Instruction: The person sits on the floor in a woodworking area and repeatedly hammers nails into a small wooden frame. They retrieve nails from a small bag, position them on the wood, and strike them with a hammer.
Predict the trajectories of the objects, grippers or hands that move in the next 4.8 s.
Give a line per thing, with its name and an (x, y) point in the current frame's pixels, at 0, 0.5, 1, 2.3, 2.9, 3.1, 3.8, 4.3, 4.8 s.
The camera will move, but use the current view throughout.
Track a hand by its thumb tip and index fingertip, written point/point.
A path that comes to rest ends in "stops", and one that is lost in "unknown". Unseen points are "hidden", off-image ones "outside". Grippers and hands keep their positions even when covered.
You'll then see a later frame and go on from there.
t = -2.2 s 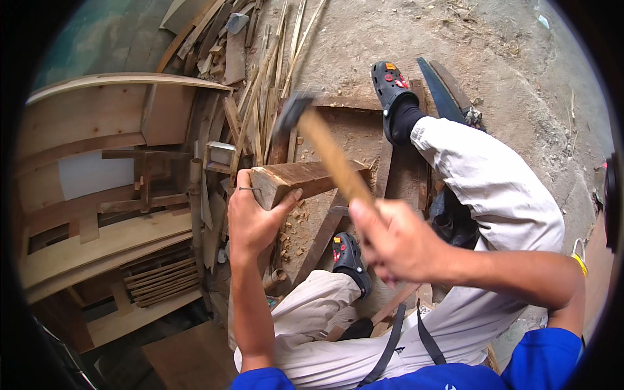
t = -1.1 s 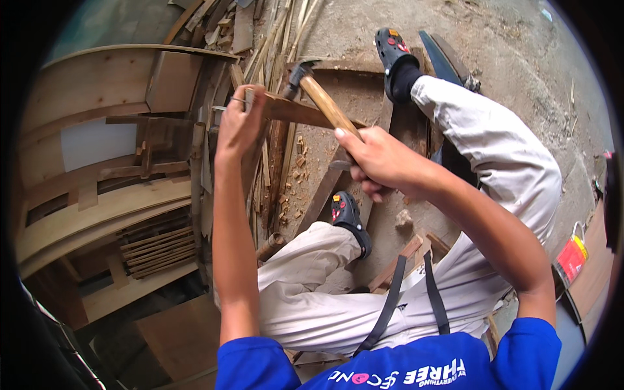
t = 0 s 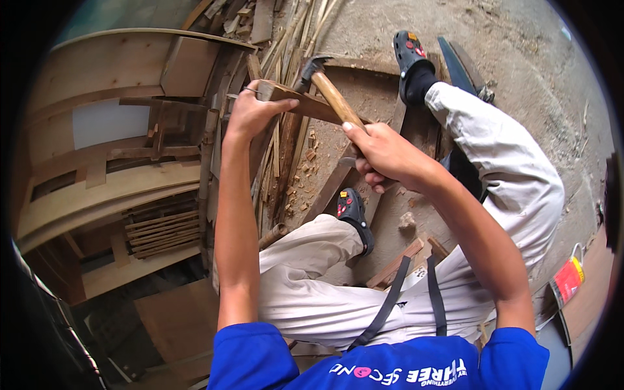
claw hammer with wooden handle: (336, 101) (373, 115) (336, 96) (312, 41) (322, 38) (326, 35) (262, 64) (273, 77) (248, 53)
left hand: (294, 103)/(277, 89) (324, 114)/(284, 89) (326, 115)/(296, 94) (329, 107)/(302, 97) (329, 112)/(302, 97) (327, 114)/(301, 99) (327, 113)/(302, 97) (335, 113)/(305, 95) (339, 111)/(305, 94)
right hand: (345, 124)/(362, 152) (380, 141)/(389, 169) (364, 149)/(386, 160) (313, 84)/(331, 85) (314, 86)/(333, 92) (339, 65)/(354, 74) (304, 81)/(349, 106) (312, 98)/(357, 118) (281, 80)/(342, 100)

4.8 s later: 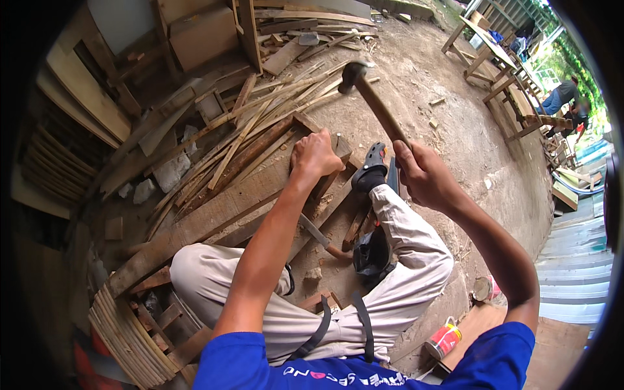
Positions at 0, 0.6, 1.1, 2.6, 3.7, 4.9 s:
claw hammer with wooden handle: (382, 114) (389, 116) (380, 151) (396, 151) (388, 173) (381, 135)
left hand: (341, 168)/(323, 143) (340, 168)/(324, 144) (341, 169)/(325, 145) (336, 171)/(322, 145) (332, 177)/(323, 132) (304, 141)/(290, 163)
right hand: (395, 144)/(397, 168) (403, 150)/(409, 172) (396, 176)/(404, 192) (402, 172)/(394, 192) (389, 198)/(383, 210) (389, 160)/(387, 186)

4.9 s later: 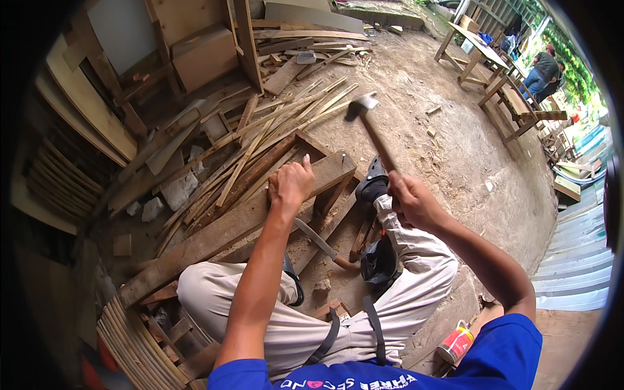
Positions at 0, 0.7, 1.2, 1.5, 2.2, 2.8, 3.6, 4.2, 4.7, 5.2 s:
claw hammer with wooden handle: (379, 144) (406, 128) (517, 70) (387, 169) (443, 164) (417, 128) (378, 184) (397, 138) (535, 90) (401, 157)
right hand: (388, 167)/(388, 192) (424, 164)/(419, 189) (507, 117)/(477, 123) (403, 193)/(406, 217) (424, 171)/(404, 178) (438, 174)/(438, 203) (396, 208)/(396, 228) (420, 190)/(414, 216) (531, 144)/(492, 147) (413, 202)/(405, 225)

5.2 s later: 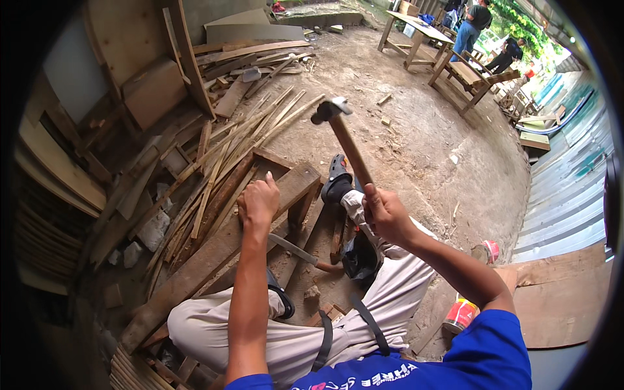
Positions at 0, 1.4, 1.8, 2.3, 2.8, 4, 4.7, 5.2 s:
claw hammer with wooden handle: (352, 153) (345, 182) (358, 216) (325, 251) hidden hidden hidden hidden
small metal nail: hidden hidden hidden hidden hidden hidden (398, 272) (383, 282)
left hand: (270, 172)/(265, 191) (268, 173)/(264, 190) (273, 174)/(268, 184) (304, 198)/(303, 194) (427, 228)/(426, 226) (391, 250)/(379, 247) stops
right hand: (373, 193)/(371, 216) (357, 186)/(351, 198) (363, 237)/(362, 256) (332, 251)/(338, 253) (419, 237)/(411, 244) (378, 289)/(380, 287) (398, 271)/(397, 269) (381, 281)/(380, 281)

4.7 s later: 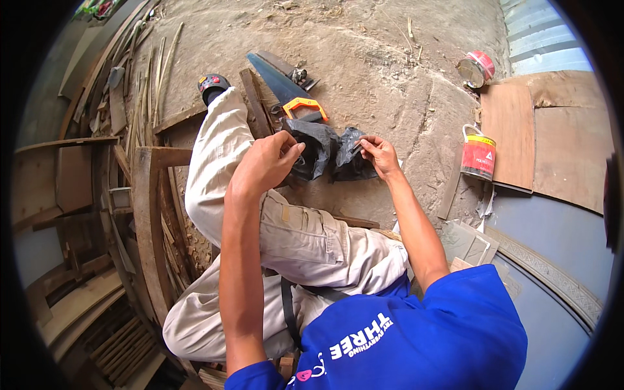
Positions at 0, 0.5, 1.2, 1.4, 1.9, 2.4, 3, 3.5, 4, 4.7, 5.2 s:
claw hammer with wooden handle: hidden hidden hidden hidden hidden hidden hidden (233, 209) (233, 209) (274, 165) (272, 163)
long metal nail: hidden hidden hidden hidden hidden hidden hidden (165, 174) (162, 207) (129, 152) (143, 152)
small metal nail: (363, 142) (362, 154) (272, 108) (225, 121) hidden hidden hidden hidden hidden hidden hidden
left hand: (302, 147)/(291, 147) (302, 148)/(291, 149) (271, 114)/(267, 102) (218, 136)/(213, 122) (274, 157)/(259, 156) (276, 157)/(260, 155) (266, 149)/(257, 138) (190, 197)/(162, 185) (161, 194)/(156, 189) (132, 155)/(124, 147) (142, 150)/(139, 148)
right hand: (363, 141)/(360, 139) (359, 154)/(359, 154) (291, 101)/(277, 109) (240, 101)/(232, 109) (369, 155)/(375, 157) (320, 157)/(317, 154) (319, 135)/(320, 126) (178, 180)/(179, 169) (214, 167)/(220, 171) (294, 184)/(296, 171) (285, 179)/(292, 165)

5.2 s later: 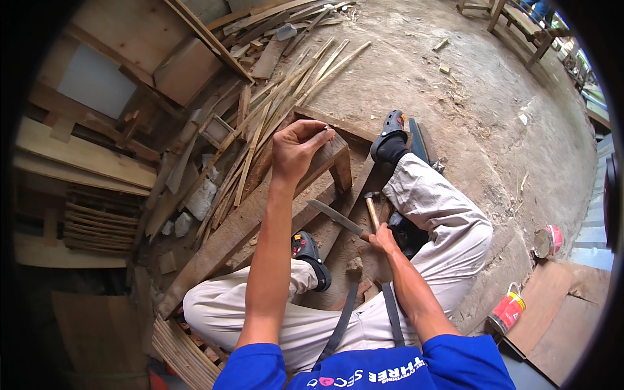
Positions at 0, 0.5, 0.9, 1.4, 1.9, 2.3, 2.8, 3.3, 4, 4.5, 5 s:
claw hammer with wooden handle: (373, 217) (373, 212) (390, 185) (374, 147) (366, 137) (365, 143) (366, 146) (371, 108) (411, 93) (368, 116) (406, 48)
left hand: (330, 131)/(326, 126) (330, 129)/(326, 127) (334, 131)/(330, 128) (338, 135)/(335, 130) (341, 135)/(337, 130) (341, 136)/(337, 130) (308, 125)/(299, 135) (308, 129)/(302, 146) stops
right hand: (372, 236)/(383, 229) (370, 224)/(380, 230) (387, 204)/(386, 214) (403, 186)/(406, 179) (405, 177)/(412, 178) (401, 183)/(409, 183) (401, 177)/(407, 177) (407, 167)/(409, 167) (412, 159)/(415, 161) (415, 154)/(423, 159) (433, 138)/(430, 140)

